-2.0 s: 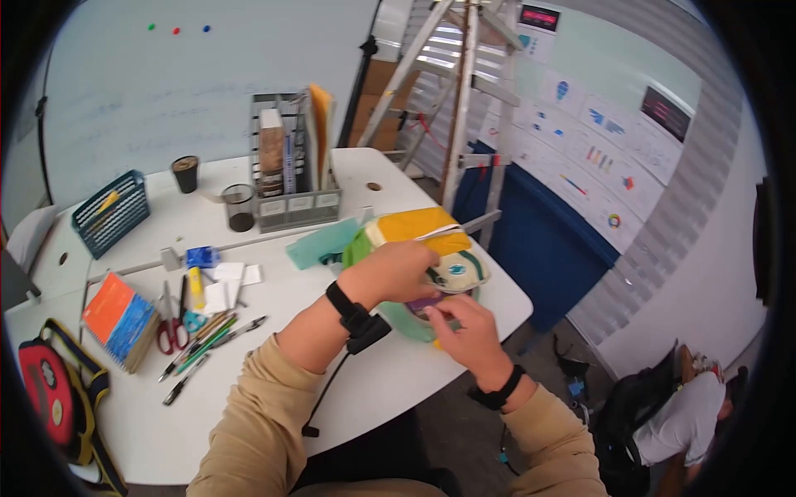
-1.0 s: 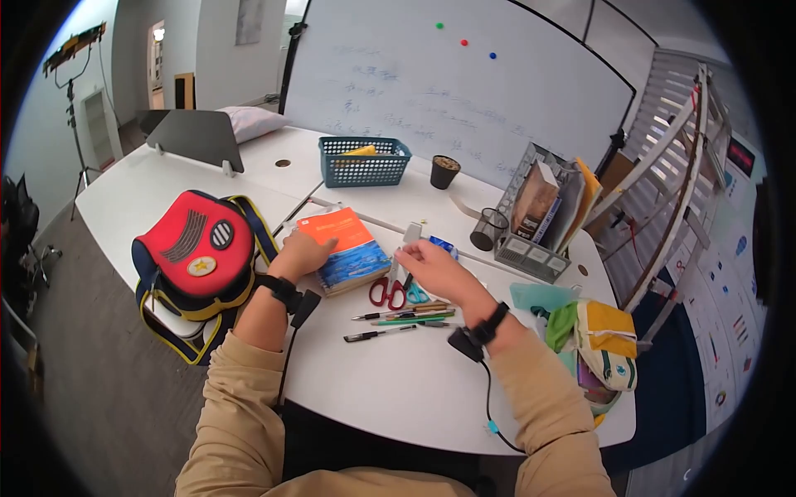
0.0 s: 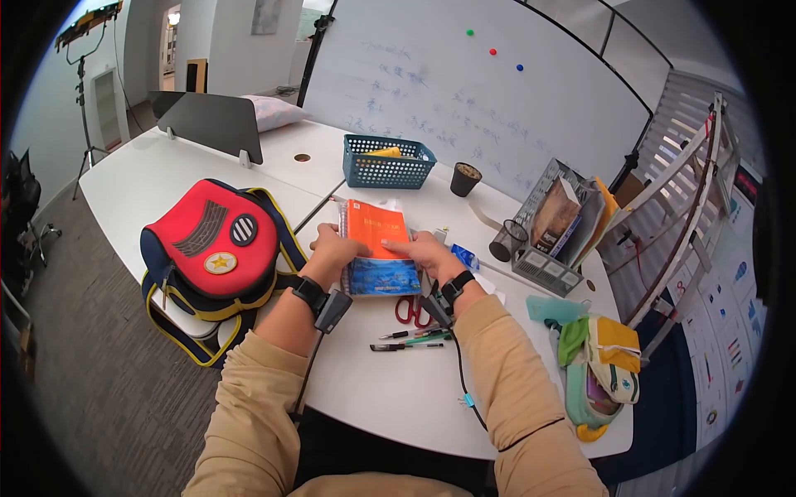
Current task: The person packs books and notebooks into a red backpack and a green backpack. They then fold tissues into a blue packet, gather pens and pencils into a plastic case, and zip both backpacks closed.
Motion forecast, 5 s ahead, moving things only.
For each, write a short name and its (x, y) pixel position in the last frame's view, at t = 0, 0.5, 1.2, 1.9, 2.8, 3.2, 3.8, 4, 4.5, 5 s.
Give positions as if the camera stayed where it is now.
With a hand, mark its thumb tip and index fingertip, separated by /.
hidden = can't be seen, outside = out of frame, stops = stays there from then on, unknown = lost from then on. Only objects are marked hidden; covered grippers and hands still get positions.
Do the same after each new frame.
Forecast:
stack of books with orange and blue cover: (378, 247) (435, 230) (498, 319) (491, 321) (488, 327) (490, 324) (481, 289) (486, 289) (493, 301) (424, 312)
red backpack: (214, 248) (214, 248) (214, 248) (214, 248) (214, 248) (214, 248) (214, 248) (214, 248) (214, 248) (240, 258)
left hand: (364, 251)/(336, 232) (416, 248)/(398, 201) (471, 344)/(474, 295) (475, 351)/(465, 295) (477, 356)/(469, 313) (478, 347)/(473, 317) (470, 297)/(464, 283) (478, 308)/(468, 289) (342, 321)/(343, 276) (181, 232)/(182, 221)
right hand: (383, 242)/(393, 244) (447, 244)/(464, 214) (494, 348)/(520, 310) (477, 356)/(489, 324) (476, 371)/(482, 330) (476, 368)/(481, 333) (497, 340)/(498, 312) (503, 334)/(503, 315) (525, 323)/(526, 306) (474, 318)/(457, 297)

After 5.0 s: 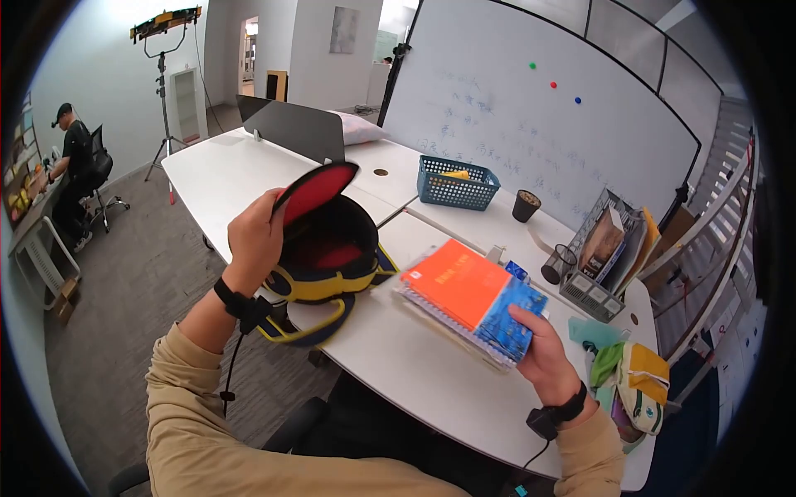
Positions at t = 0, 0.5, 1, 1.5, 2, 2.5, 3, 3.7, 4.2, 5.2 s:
stack of books with orange and blue cover: (470, 298) (367, 275) (335, 273) (338, 279) hidden hidden hidden hidden hidden hidden
red backpack: (321, 242) (303, 249) (301, 239) (310, 243) (311, 242) (316, 242) (318, 243) (322, 249) (326, 245) (330, 251)
white pen with black tip: (457, 318) (457, 318) (457, 318) (457, 318) (457, 318) (457, 318) (457, 318) (457, 318) (457, 318) (500, 330)
bunch of pens and pencils: (488, 321) (488, 321) (488, 321) (488, 321) (488, 321) (488, 321) (488, 321) (488, 321) (488, 321) (509, 327)
left hand: (284, 204)/(285, 197) (302, 232)/(304, 221) (299, 236)/(302, 223) (313, 255)/(318, 242) (339, 307)/(341, 258) (337, 288)/(340, 250) (346, 301)/(343, 261) (335, 309)/(350, 264) (351, 292)/(369, 262) (483, 333)/(499, 319)
right hand: (512, 308)/(500, 292) (405, 264)/(400, 265) (334, 252)/(328, 252) (337, 247)/(330, 249) (334, 250)/(326, 253) (342, 295)/(341, 291) (359, 318)/(357, 306) (420, 323)/(417, 314) (531, 333)/(536, 322) (516, 333)/(519, 312)

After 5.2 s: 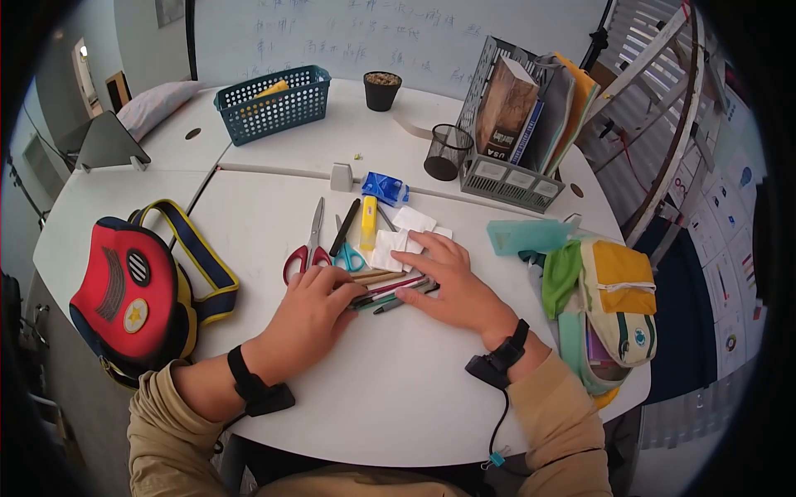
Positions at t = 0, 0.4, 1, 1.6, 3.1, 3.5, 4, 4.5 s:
blue tissue packet: (384, 188) (384, 188) (384, 188) (384, 188) (384, 188) (384, 190) (385, 170) (402, 262)
white pen with black tip: (379, 292) (388, 291) (402, 272) (464, 257) (425, 265) (427, 262) (428, 264) hidden
bunch of pens and pencils: (388, 288) (376, 305) (382, 312) stops
clear pen with grey grip: (404, 298) (409, 308) (423, 311) stops
left hand: (347, 316)/(361, 291) (344, 295)/(351, 285) (344, 284)/(342, 289) (345, 287)/(343, 283) (344, 287)/(336, 254) (365, 224)/(377, 212) (375, 199)/(385, 195) (382, 313)/(400, 304)
right hand: (402, 294)/(398, 258) (410, 310)/(410, 290) (429, 275)/(420, 269) (439, 260)/(436, 244) (441, 256)/(445, 240) (448, 256)/(452, 247) (450, 255)/(457, 247) (429, 277)/(435, 253)

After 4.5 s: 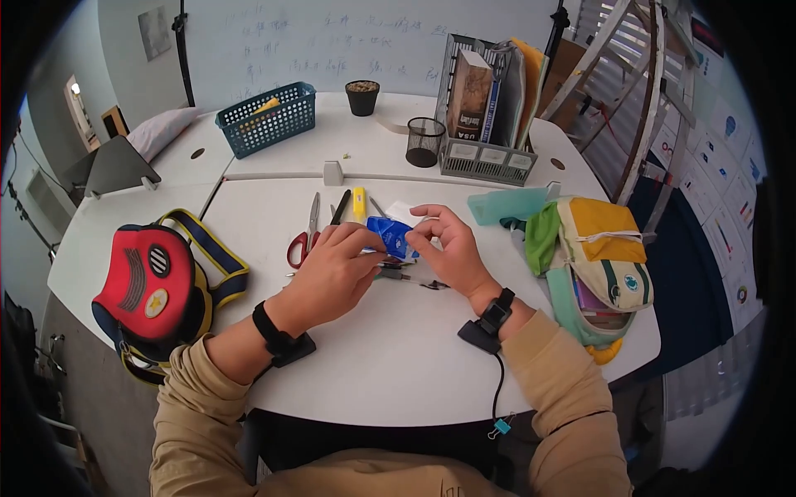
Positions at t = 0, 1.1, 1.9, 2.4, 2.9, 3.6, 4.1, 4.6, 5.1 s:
blue tissue packet: (389, 236) (382, 268) (363, 242) (353, 234) (356, 242) (360, 254) (359, 254) (361, 257) (356, 249)
folded white tissue: hidden (411, 230) (426, 232) (444, 216) (410, 228) (398, 245) stops
left hand: (371, 272)/(384, 261) (379, 289)/(374, 255) (361, 260)/(348, 234) (350, 252)/(337, 227) (357, 260)/(344, 232) (358, 267)/(354, 241) (356, 268)/(355, 239) (361, 272)/(357, 241) (364, 269)/(354, 233)
right hand: (408, 239)/(413, 219) (403, 270)/(399, 235) (425, 241)/(430, 223) (451, 223)/(451, 211) (408, 246)/(412, 227) (407, 257)/(402, 248) (409, 260)/(397, 253) (399, 268)/(391, 258) (395, 252)/(392, 228)

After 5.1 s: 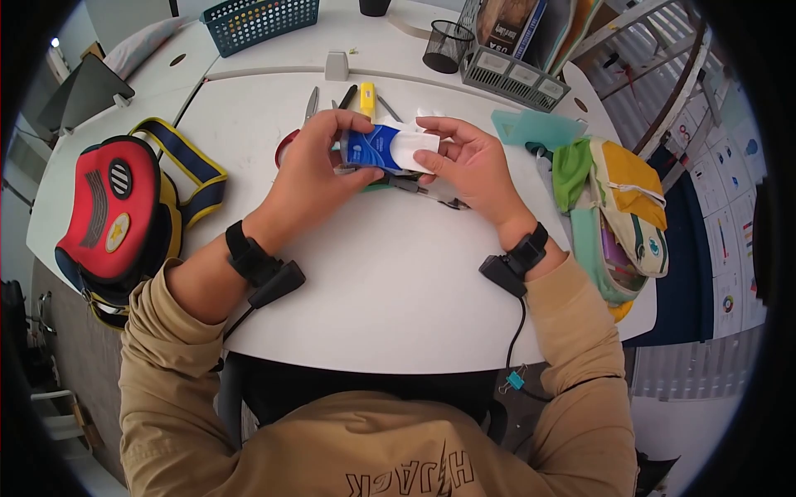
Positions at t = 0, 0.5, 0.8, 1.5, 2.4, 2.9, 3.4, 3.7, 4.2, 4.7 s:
blue tissue packet: (369, 147) (364, 149) (373, 162) (376, 168) (380, 167) (364, 167) (373, 159) (374, 153) (365, 148) (363, 148)
folded white tissue: (414, 150) (405, 155) (406, 166) (404, 171) (399, 166) (387, 171) (384, 168) (387, 155) (379, 145) (376, 147)
folded white tissue: (429, 116) (429, 116) (429, 116) (429, 116) (429, 116) (429, 116) (429, 116) (429, 116) (434, 124) (451, 114)
left hand: (375, 174)/(366, 129) (377, 179)/(368, 129) (381, 192)/(379, 140) (389, 197)/(385, 145) (392, 188)/(383, 135) (374, 169)/(358, 129) (372, 176)/(369, 129) (380, 184)/(376, 128) (373, 176)/(359, 125) (372, 177)/(358, 126)
right hand: (417, 156)/(414, 128) (422, 150)/(424, 143) (415, 159)/(420, 153) (408, 169)/(413, 168) (417, 162)/(417, 158) (406, 180)/(404, 172) (406, 172)/(403, 149) (427, 142)/(428, 128) (444, 142)/(444, 128) (471, 122)/(460, 122)

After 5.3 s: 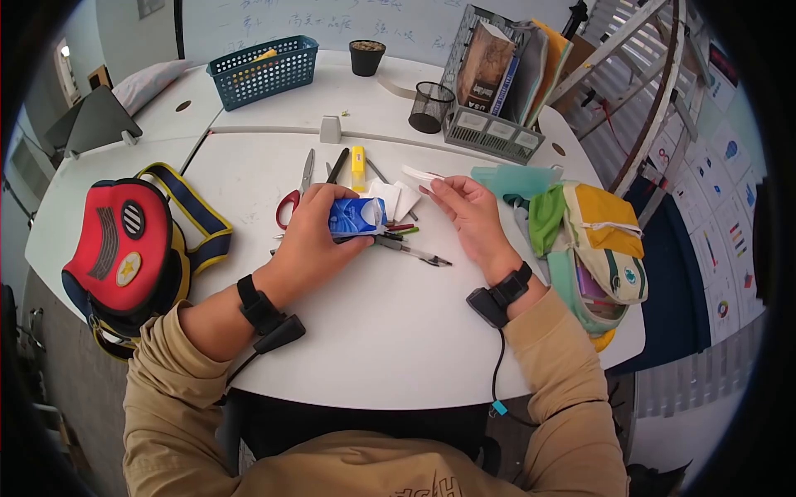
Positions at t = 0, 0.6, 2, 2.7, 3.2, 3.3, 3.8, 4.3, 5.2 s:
blue tissue packet: (357, 216) (355, 221) (356, 226) (361, 235) (361, 233) (360, 233) (363, 234) (361, 234) (359, 219)
folded white tissue: (420, 176) (397, 216) (394, 226) (394, 227) (393, 223) (393, 224) (394, 226) (392, 229) (392, 218)
left hand: (365, 242)/(352, 198) (367, 248)/(358, 204) (365, 251)/(359, 207) (367, 266)/(368, 217) (366, 265)/(367, 215) (366, 264)/(366, 215) (364, 261)/(365, 214) (366, 262)/(366, 215) (370, 247)/(363, 196)
right hand: (435, 186)/(434, 184) (408, 231)/(408, 214) (404, 238)/(404, 231) (405, 240)/(397, 233) (408, 233)/(399, 228) (409, 234)/(400, 228) (407, 238)/(398, 233) (398, 238)/(393, 217) (405, 215)/(413, 204)

